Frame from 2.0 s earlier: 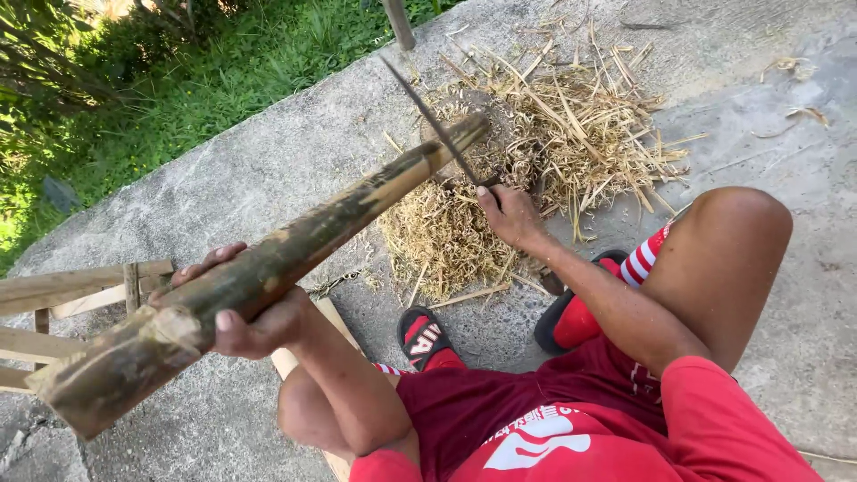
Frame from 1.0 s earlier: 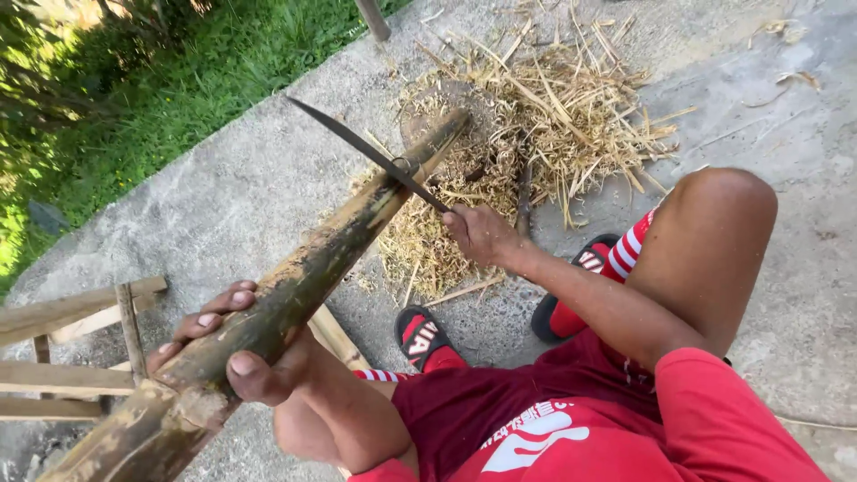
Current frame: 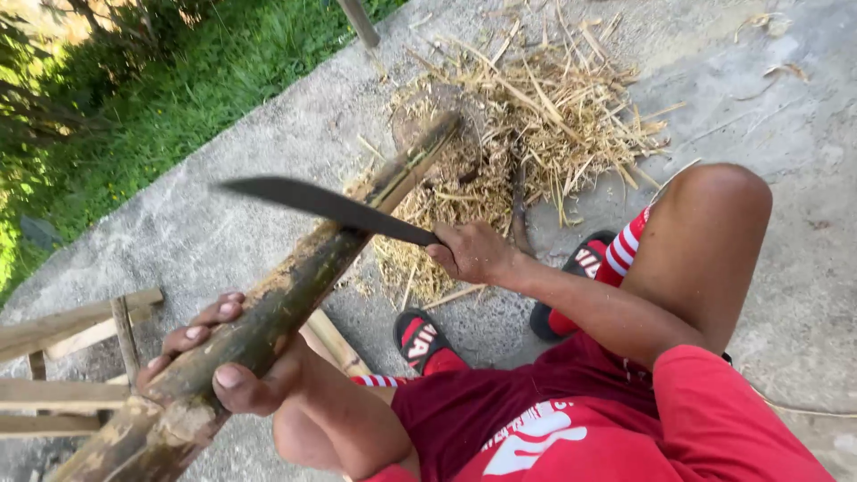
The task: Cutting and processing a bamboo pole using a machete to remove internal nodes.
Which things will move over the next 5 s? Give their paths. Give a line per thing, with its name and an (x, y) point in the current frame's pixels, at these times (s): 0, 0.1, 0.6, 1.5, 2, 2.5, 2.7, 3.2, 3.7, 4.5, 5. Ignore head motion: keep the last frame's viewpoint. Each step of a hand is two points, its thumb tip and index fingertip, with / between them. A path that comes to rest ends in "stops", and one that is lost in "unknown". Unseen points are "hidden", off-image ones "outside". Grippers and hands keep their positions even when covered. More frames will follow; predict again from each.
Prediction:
bamboo pole: (289, 289) (285, 288) (280, 289) (283, 288) (282, 285) (279, 291) (261, 292) (268, 296) (271, 297) (273, 294) (264, 293)
machete: (362, 218) (406, 172) (448, 145) (374, 200) (398, 169) (445, 148) (422, 160) (374, 185) (355, 215) (384, 183) (482, 148)
left hand: (217, 366)/(145, 364) (217, 357)/(143, 359) (215, 343)/(142, 347) (208, 349)/(138, 349) (215, 347)/(140, 348) (213, 354)/(139, 353) (200, 341)/(129, 332) (198, 351)/(135, 351) (204, 353)/(138, 356) (195, 355)/(146, 350) (175, 379)/(109, 370)
right hand: (433, 241)/(450, 244) (444, 224)/(457, 233) (484, 196)/(487, 209) (431, 235)/(444, 246) (445, 214)/(459, 232) (467, 189)/(474, 213) (456, 199)/(465, 226) (426, 229)/(440, 248) (424, 248)/(441, 247) (434, 223)/(448, 241) (483, 189)/(485, 201)

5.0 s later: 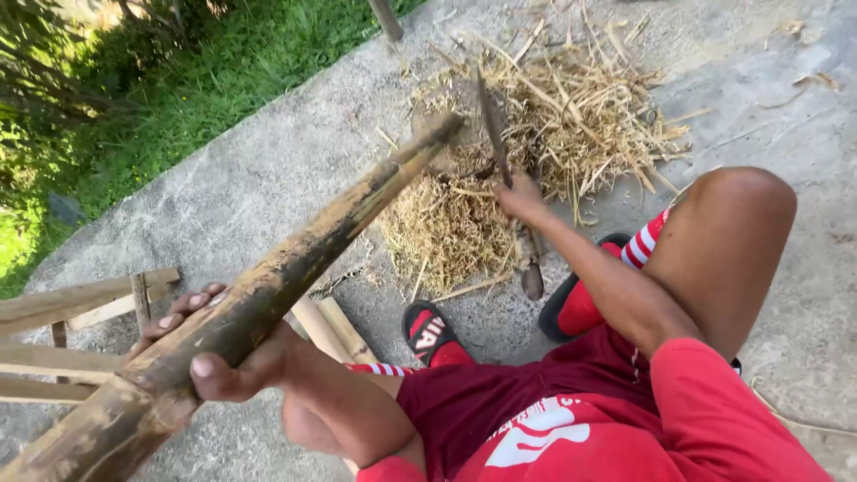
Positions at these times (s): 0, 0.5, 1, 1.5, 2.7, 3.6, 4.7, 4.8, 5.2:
bamboo pole: (279, 278) (278, 286) (288, 291) (291, 292) (288, 288) (284, 291) (274, 291) stops
machete: (497, 145) (441, 183) (344, 214) (356, 205) (419, 166) (422, 160) (347, 205) (374, 182) (371, 195)
left hand: (192, 357)/(130, 346) (228, 336)/(142, 351) (244, 333)/(163, 355) (246, 338)/(149, 365) (237, 329)/(156, 350) (229, 336)/(156, 358) (217, 329)/(140, 357) (218, 325)/(138, 354) (219, 329)/(137, 367)
right hand: (496, 186)/(498, 198) (467, 214)/(471, 215) (444, 242)/(453, 241) (450, 246)/(460, 243) (479, 217)/(491, 226) (475, 203)/(484, 213) (439, 234)/(451, 241) (445, 226)/(457, 234) (442, 233)/(454, 230)

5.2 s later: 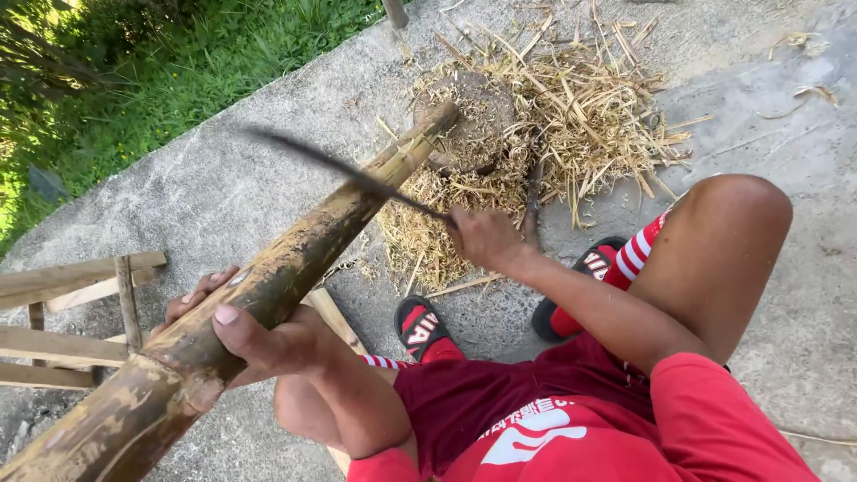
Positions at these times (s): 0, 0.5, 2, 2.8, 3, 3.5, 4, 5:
bamboo pole: (274, 277) (274, 275) (269, 277) (264, 277) (270, 283) (269, 279) (259, 269) (295, 279)
machete: (375, 185) (369, 180) (399, 170) (426, 148) (368, 185) (382, 172) (481, 159) (358, 188)
left hand: (221, 310)/(133, 344) (221, 300)/(141, 340) (210, 297)/(170, 313) (205, 294)/(167, 308) (217, 314)/(131, 335) (209, 308)/(129, 339) (198, 306)/(129, 321) (264, 311)/(175, 329)
right hand: (445, 227)/(456, 225) (444, 225)/(456, 230) (455, 216)/(464, 222) (476, 200)/(484, 208) (448, 219)/(459, 227) (457, 213)/(467, 221) (497, 212)/(497, 208) (444, 236)/(457, 246)

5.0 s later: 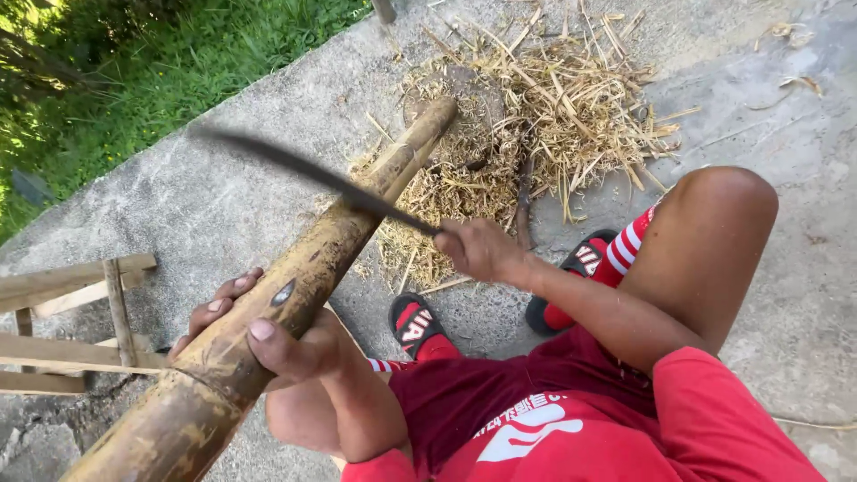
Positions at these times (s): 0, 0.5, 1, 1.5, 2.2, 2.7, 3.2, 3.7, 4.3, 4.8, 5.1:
bamboo pole: (288, 288) (281, 283) (274, 281) (277, 280) (269, 287) (267, 286) (267, 285) (262, 286) (265, 285) (262, 290) (262, 292)
machete: (351, 191) (399, 160) (401, 160) (387, 176) (435, 145) (476, 145) (370, 184) (393, 161) (348, 199) (375, 179) (375, 170)
left hand: (257, 322)/(166, 343) (234, 319)/(156, 332) (224, 314)/(150, 329) (227, 315)/(154, 323) (227, 312)/(159, 323) (227, 310)/(143, 334) (225, 312)/(149, 337) (223, 309)/(150, 329) (220, 312)/(147, 331) (211, 320)/(141, 332) (216, 323)/(140, 334)
right hand: (439, 238)/(453, 247) (449, 205)/(464, 232) (452, 211)/(462, 231) (446, 215)/(459, 231) (468, 196)/(479, 216) (494, 191)/(499, 216) (442, 229)/(452, 243) (449, 215)/(463, 235) (433, 245)/(449, 247) (442, 228)/(457, 240) (440, 219)/(457, 234)

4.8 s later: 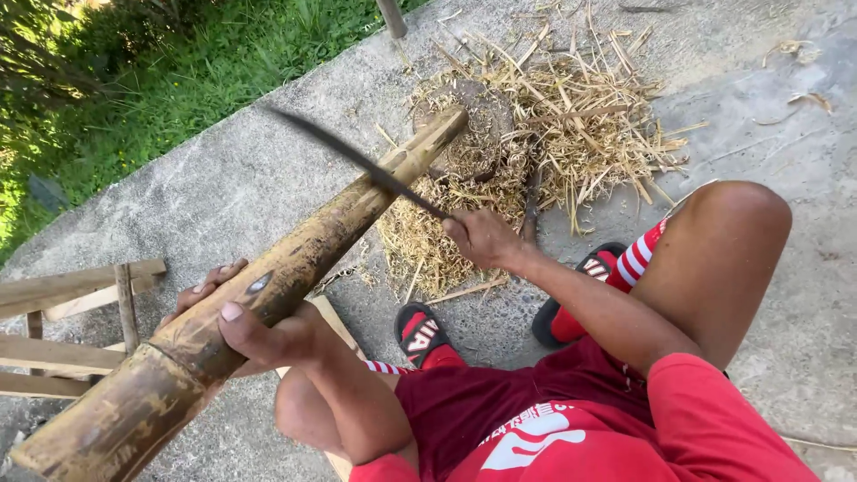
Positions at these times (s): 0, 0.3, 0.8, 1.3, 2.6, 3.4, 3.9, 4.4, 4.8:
bamboo pole: (272, 281) (272, 283) (273, 280) (274, 281) (253, 287) (259, 288) (257, 286) (276, 287) (281, 283)
machete: (383, 177) (383, 168) (413, 159) (393, 168) (484, 158) (376, 188) (440, 151) (345, 210) (380, 183)
left hand: (222, 308)/(153, 320) (227, 313)/(152, 321) (230, 305)/(146, 332) (231, 307)/(158, 323) (197, 318)/(126, 348) (186, 325)/(125, 349) (181, 321)/(128, 339) (212, 334)/(136, 331) (225, 329)/(147, 332)
right hand: (449, 226)/(463, 239) (447, 217)/(463, 233) (456, 206)/(469, 229) (451, 219)/(463, 234) (506, 196)/(511, 220) (440, 223)/(455, 240) (471, 198)/(480, 223) (434, 249)/(448, 258) (443, 244)/(455, 254)

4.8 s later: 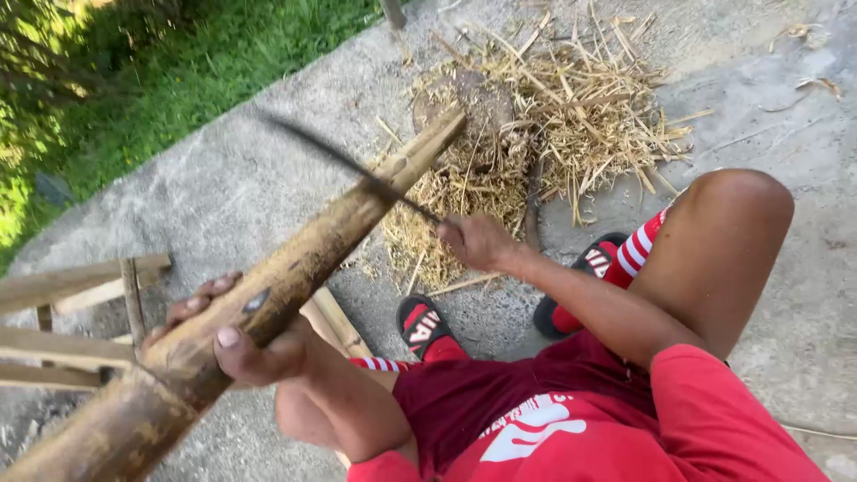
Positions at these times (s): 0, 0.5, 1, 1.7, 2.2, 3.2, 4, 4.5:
machete: (375, 182) (412, 161) (374, 184) (381, 177) (368, 197) (411, 162) (392, 169) (369, 188)
left hand: (220, 332)/(143, 336) (218, 332)/(142, 341) (219, 339)/(134, 343) (208, 342)/(130, 344) (220, 345)/(133, 339) (227, 345)/(150, 335) (238, 342)/(168, 325) (240, 345)/(168, 327)
right hand: (439, 242)/(453, 251) (457, 209)/(470, 233) (446, 232)/(454, 246) (448, 219)/(462, 237) (444, 235)/(458, 251) (445, 226)/(460, 242) (446, 227)/(461, 241) (446, 236)/(461, 247)

